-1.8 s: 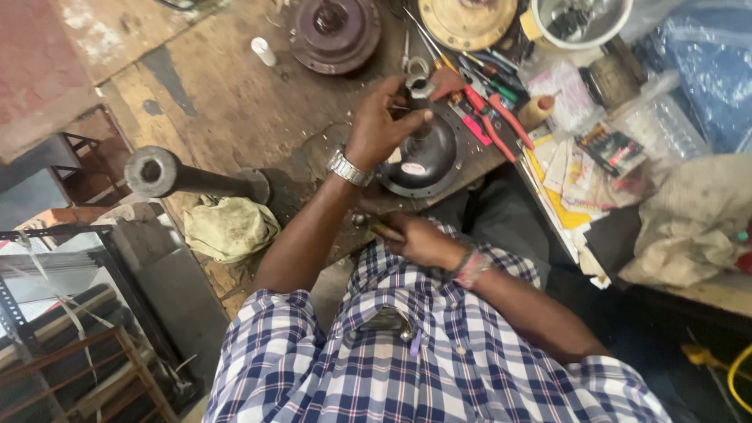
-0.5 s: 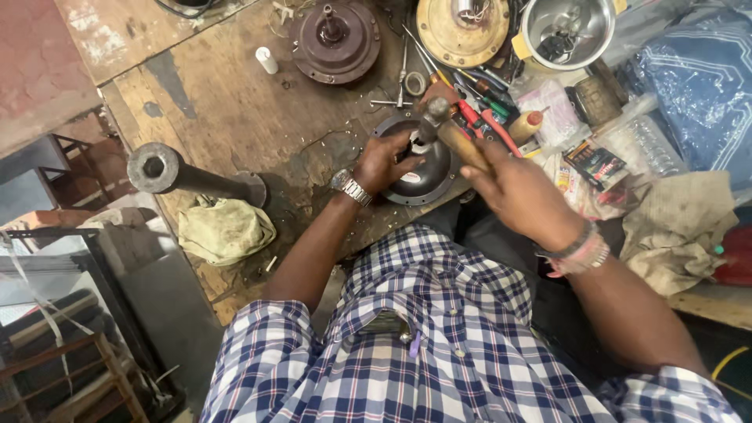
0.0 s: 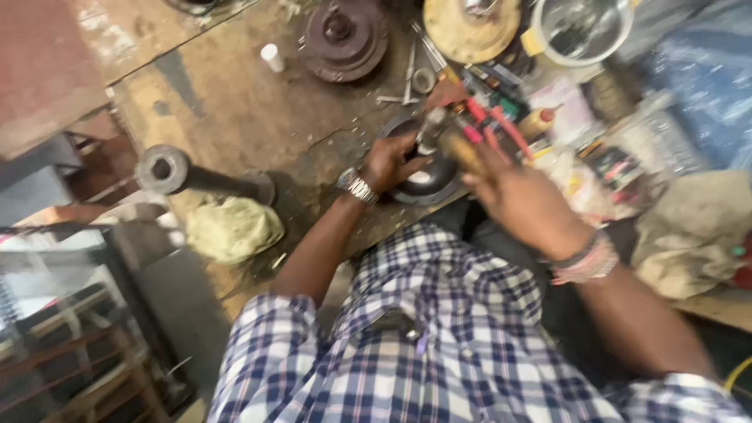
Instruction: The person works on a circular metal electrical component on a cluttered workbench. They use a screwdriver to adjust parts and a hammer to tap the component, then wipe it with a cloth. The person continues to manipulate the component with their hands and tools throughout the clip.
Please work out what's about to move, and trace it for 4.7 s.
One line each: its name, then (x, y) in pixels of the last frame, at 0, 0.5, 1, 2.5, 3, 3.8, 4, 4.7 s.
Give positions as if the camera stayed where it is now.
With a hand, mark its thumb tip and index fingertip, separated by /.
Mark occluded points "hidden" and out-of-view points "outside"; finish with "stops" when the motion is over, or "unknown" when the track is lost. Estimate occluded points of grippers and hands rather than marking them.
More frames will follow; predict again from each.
wooden-handled hammer: (461, 148) (465, 149) (419, 250) (371, 231) stops
short steel tube: (421, 149) (428, 148) (419, 143) (313, 170) stops
left hand: (428, 162)/(430, 137) (429, 162)/(431, 136) (428, 159)/(427, 135) (434, 154)/(414, 113) stops
right hand: (471, 180)/(481, 142) (466, 179)/(479, 141) (434, 275)/(424, 239) (456, 171)/(461, 153) (458, 170)/(465, 167) (459, 175)/(466, 169) (457, 172)/(469, 168) (458, 172)/(464, 159)

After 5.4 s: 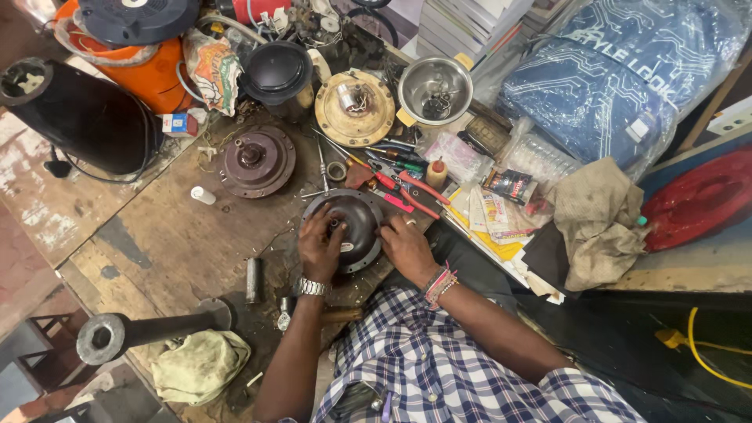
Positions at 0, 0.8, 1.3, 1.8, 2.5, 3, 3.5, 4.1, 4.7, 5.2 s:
black-handled screwdriver: hidden hidden hidden hidden (373, 165) (356, 241) (350, 246) (351, 245) (393, 236) (412, 228)
left hand: (344, 226)/(337, 215) (365, 237)/(327, 208) (363, 236)/(326, 207) (362, 237)/(323, 208) (364, 241)/(325, 212) (321, 224)/(329, 228) (332, 234)/(339, 237) (346, 240)/(355, 240) (320, 246)/(326, 248) (354, 267)/(355, 272)
right hand: (380, 240)/(381, 232) (385, 245)/(382, 236) (393, 203)/(389, 186) (391, 162)/(391, 156) (384, 174)/(385, 165) (373, 269)/(370, 235) (367, 273)/(368, 245) (366, 270)/(376, 244) (419, 240)/(425, 216) (422, 227)/(461, 178)

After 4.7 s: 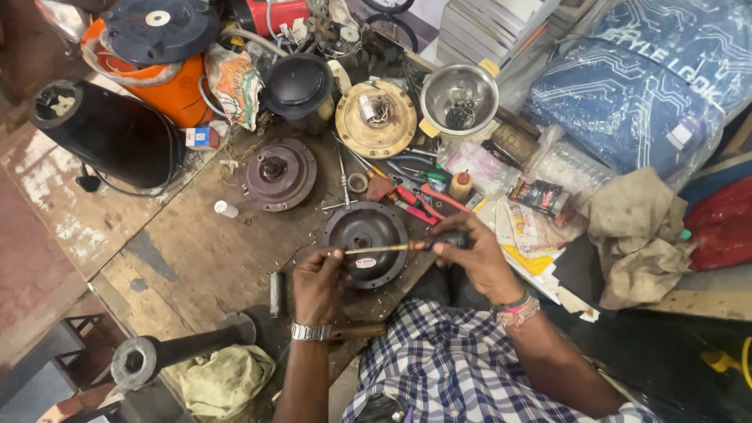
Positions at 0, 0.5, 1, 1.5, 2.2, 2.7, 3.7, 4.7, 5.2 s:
dark round motor cover: (367, 244) (367, 244) (367, 244) (362, 247) (364, 251) (358, 254) (346, 245) (349, 243) (357, 248)
black-handled screwdriver: (411, 246) (430, 238) (441, 234) (420, 236) (423, 232) (428, 233) (389, 199) (390, 194) (379, 184)
left hand: (339, 255)/(344, 256) (372, 276)/(373, 280) (354, 258)/(347, 255) (379, 239)/(348, 212) (370, 237)/(352, 215) (370, 239)/(351, 204) (361, 228)/(341, 206) stops
right hand: (438, 249)/(443, 225) (441, 237)/(480, 188) (448, 233)/(480, 196) (417, 247)/(424, 219) (421, 244)/(429, 212) (426, 241)/(438, 208) (386, 201)/(403, 165) (378, 198)/(402, 163) (379, 192)/(379, 155)

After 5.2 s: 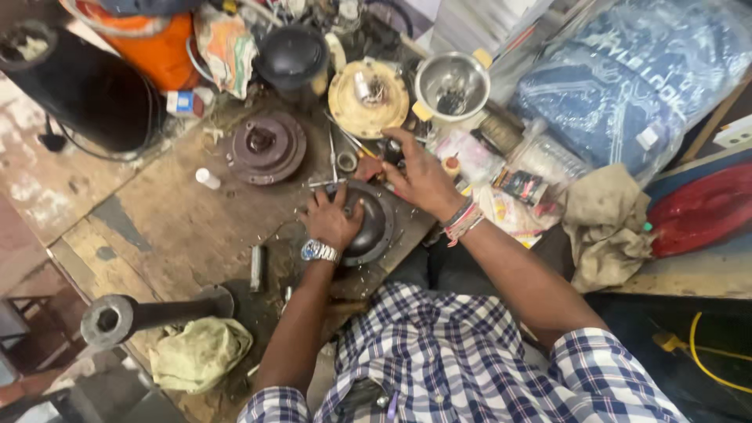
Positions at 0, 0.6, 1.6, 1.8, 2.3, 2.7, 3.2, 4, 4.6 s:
right hand: (386, 166)/(389, 127) (381, 175)/(383, 134) (379, 176)/(374, 137) (384, 175)/(374, 132) (384, 174)/(374, 133) (381, 170)/(381, 130) (375, 171)/(379, 134) stops

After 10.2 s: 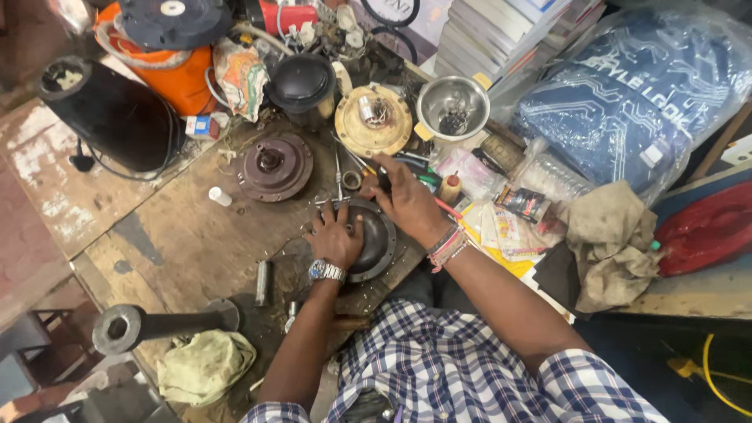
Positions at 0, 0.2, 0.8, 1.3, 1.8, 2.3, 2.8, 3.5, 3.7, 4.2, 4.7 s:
dark round motor cover: (358, 239) (358, 241) (358, 239) (358, 239) (355, 239) (361, 238) (360, 239) (354, 224) stops
black-handled screwdriver: (381, 183) (381, 185) (378, 183) (391, 173) (405, 198) (404, 203) (404, 206) (396, 188) (402, 189) (400, 189) (391, 191)
left hand: (360, 221)/(344, 202) (359, 220)/(343, 203) (368, 227)/(345, 201) (368, 238)/(333, 213) (371, 233)/(345, 201) (375, 232)/(349, 202) (366, 222)/(347, 198) (357, 208)/(336, 193) (362, 210)/(331, 199) stops
right hand: (375, 190)/(381, 155) (374, 191)/(382, 154) (376, 191)/(374, 152) (394, 187)/(401, 143) (404, 207)/(407, 171) (403, 213)/(404, 182) (402, 212)/(406, 180) (394, 198)/(402, 161) (398, 199)/(407, 162) (396, 199)/(405, 162) (392, 204)/(385, 172)

